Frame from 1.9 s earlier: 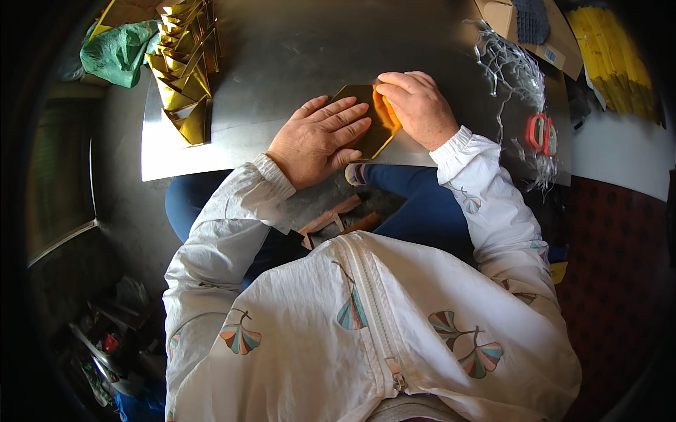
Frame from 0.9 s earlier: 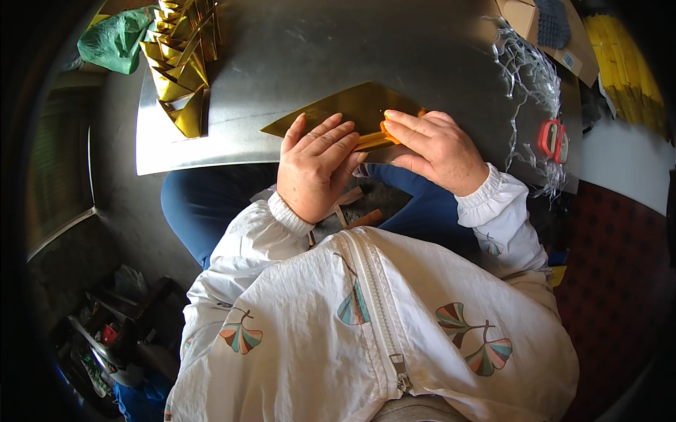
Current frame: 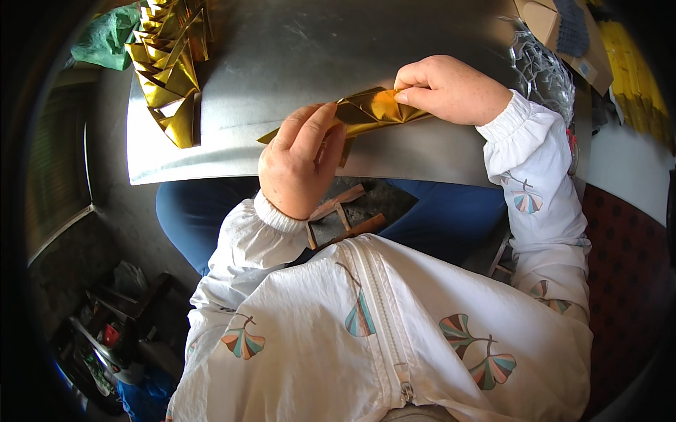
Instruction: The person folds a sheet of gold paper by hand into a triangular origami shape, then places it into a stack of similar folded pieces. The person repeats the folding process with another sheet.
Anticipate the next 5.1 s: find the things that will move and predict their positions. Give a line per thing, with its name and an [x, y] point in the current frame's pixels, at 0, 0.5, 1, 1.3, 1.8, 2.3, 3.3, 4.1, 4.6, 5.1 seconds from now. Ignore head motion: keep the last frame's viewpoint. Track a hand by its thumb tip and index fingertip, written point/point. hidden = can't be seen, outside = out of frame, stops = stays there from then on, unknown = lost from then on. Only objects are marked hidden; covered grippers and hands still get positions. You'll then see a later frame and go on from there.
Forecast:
gold foil paper sheet: [357, 113] [351, 115] [348, 113] [348, 111] [347, 109] [349, 110] [367, 107] [370, 92] [357, 98] [345, 94]
left hand: [339, 130]/[332, 108] [338, 142]/[341, 129] [339, 141]/[340, 129] [339, 140]/[340, 128] [341, 140]/[340, 128] [341, 142]/[341, 126] [380, 156]/[359, 102] [383, 161]/[355, 96] [364, 169]/[342, 97] [316, 188]/[314, 132]
right hand: [402, 96]/[405, 100] [396, 94]/[406, 97] [392, 77]/[398, 87] [387, 77]/[400, 78] [383, 74]/[396, 76] [384, 72]/[396, 75] [381, 75]/[403, 72] [411, 84]/[428, 46] [373, 109]/[382, 67] [366, 95]/[357, 55]

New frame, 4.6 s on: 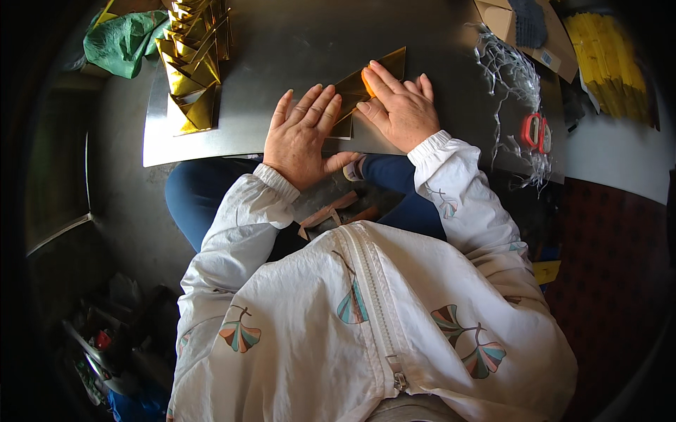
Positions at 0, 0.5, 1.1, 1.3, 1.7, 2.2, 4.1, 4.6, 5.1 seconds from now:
gold foil paper sheet: [350, 95] [339, 94] [342, 92] [340, 104] [342, 91] [340, 92] [340, 82] stops
left hand: [357, 153]/[337, 94] [316, 172]/[316, 119] [329, 151]/[337, 116] [320, 166]/[335, 136] [336, 144]/[343, 124] [331, 144]/[338, 125] [338, 163]/[342, 129] [335, 164]/[338, 129] [330, 166]/[338, 128]
right hand: [363, 104]/[369, 71] [356, 93]/[348, 62] [344, 152]/[337, 124] [350, 146]/[340, 135] [362, 133]/[350, 124] [352, 144]/[353, 134] [344, 97]/[358, 109] [361, 126]/[365, 115] [365, 128]/[374, 125]

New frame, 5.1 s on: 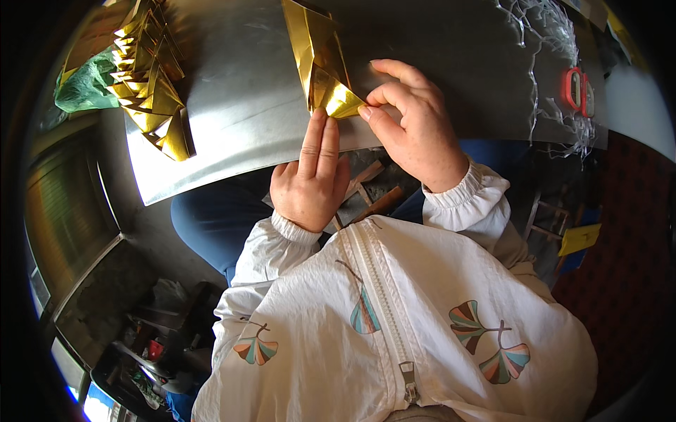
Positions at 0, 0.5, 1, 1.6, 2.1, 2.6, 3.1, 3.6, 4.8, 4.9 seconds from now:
gold foil paper sheet: [322, 63] [322, 69] [322, 73] [322, 72] [326, 74] [326, 78] [323, 81] [322, 80] [332, 74] [332, 73]
left hand: [334, 159]/[331, 118] [332, 163]/[328, 119] [335, 164]/[328, 118] [333, 166]/[322, 119] [331, 170]/[339, 122] [333, 165]/[341, 119] [337, 169]/[340, 120] [333, 159]/[340, 121] [348, 162]/[345, 121] [345, 161]/[345, 121]
right hand: [364, 113]/[375, 106] [366, 110]/[377, 107] [376, 127]/[382, 105] [368, 109]/[376, 109] [368, 107]/[375, 107] [373, 124]/[385, 114] [377, 139]/[378, 109] [356, 168]/[358, 124] [354, 159]/[350, 106] [355, 157]/[349, 107]

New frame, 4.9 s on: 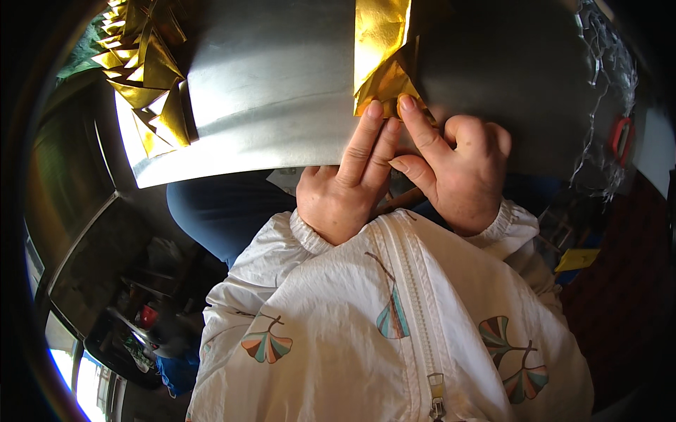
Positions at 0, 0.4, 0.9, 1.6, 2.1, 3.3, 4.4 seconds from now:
gold foil paper sheet: [383, 56] [385, 53] [384, 40] [381, 34] [361, 43] [336, 29] [345, 46]
left hand: [379, 161]/[391, 119] [346, 146]/[343, 124] [353, 112]/[351, 106] [350, 98]/[348, 99] [356, 100]/[352, 105] [341, 88]/[333, 99] [351, 97]/[352, 94]
right hand: [395, 164]/[401, 106] [410, 150]/[403, 100] [407, 145]/[400, 96] [396, 143]/[397, 96] [400, 138]/[395, 98] [390, 111]/[365, 83] [368, 61]/[374, 54]

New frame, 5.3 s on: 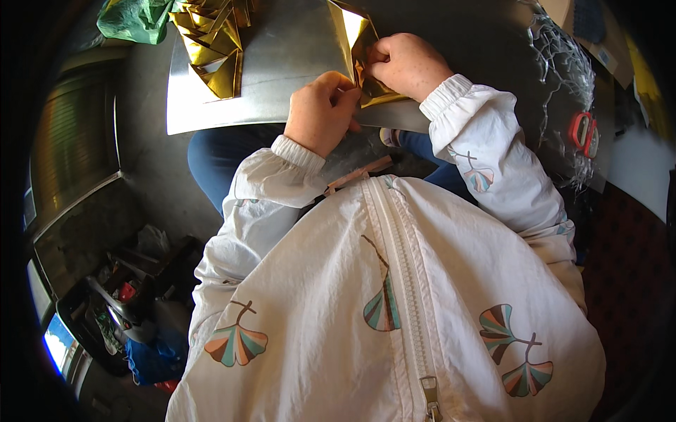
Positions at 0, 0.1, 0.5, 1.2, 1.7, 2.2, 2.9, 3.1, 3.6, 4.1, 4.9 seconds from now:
left hand: [352, 92]/[351, 89] [353, 104]/[352, 91] [366, 139]/[373, 104] [368, 153]/[375, 107] [363, 150]/[370, 113] [364, 145]/[370, 112] [361, 146]/[372, 112] [360, 148]/[373, 111] [357, 152]/[370, 114] [366, 156]/[371, 111] [361, 150]/[371, 109]
right hand: [371, 66]/[375, 63] [372, 66]/[375, 62] [370, 66]/[373, 62] [418, 57]/[411, 50] [389, 135]/[384, 114] [383, 145]/[378, 110] [404, 142]/[418, 100] [376, 152]/[381, 111] [376, 145]/[381, 108] [361, 125]/[361, 82] [363, 75]/[367, 41]

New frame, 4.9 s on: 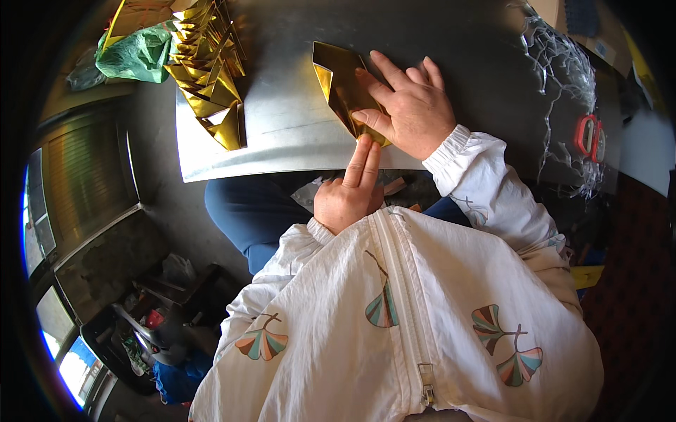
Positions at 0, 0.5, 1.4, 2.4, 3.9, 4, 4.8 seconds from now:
gold foil paper sheet: [348, 93] [364, 91] [379, 102] [387, 109] [387, 90] stops
left hand: [369, 185]/[373, 146] [357, 162]/[337, 113] [310, 90]/[306, 72] [375, 159]/[389, 127] [374, 104]/[361, 56] [374, 102]/[363, 53] [373, 95]/[373, 48]
right hand: [361, 115]/[360, 78] [375, 169]/[369, 125] [400, 114]/[399, 111] [404, 158]/[396, 133] [398, 113]/[405, 118] [398, 112]/[405, 117] [394, 103]/[403, 110]

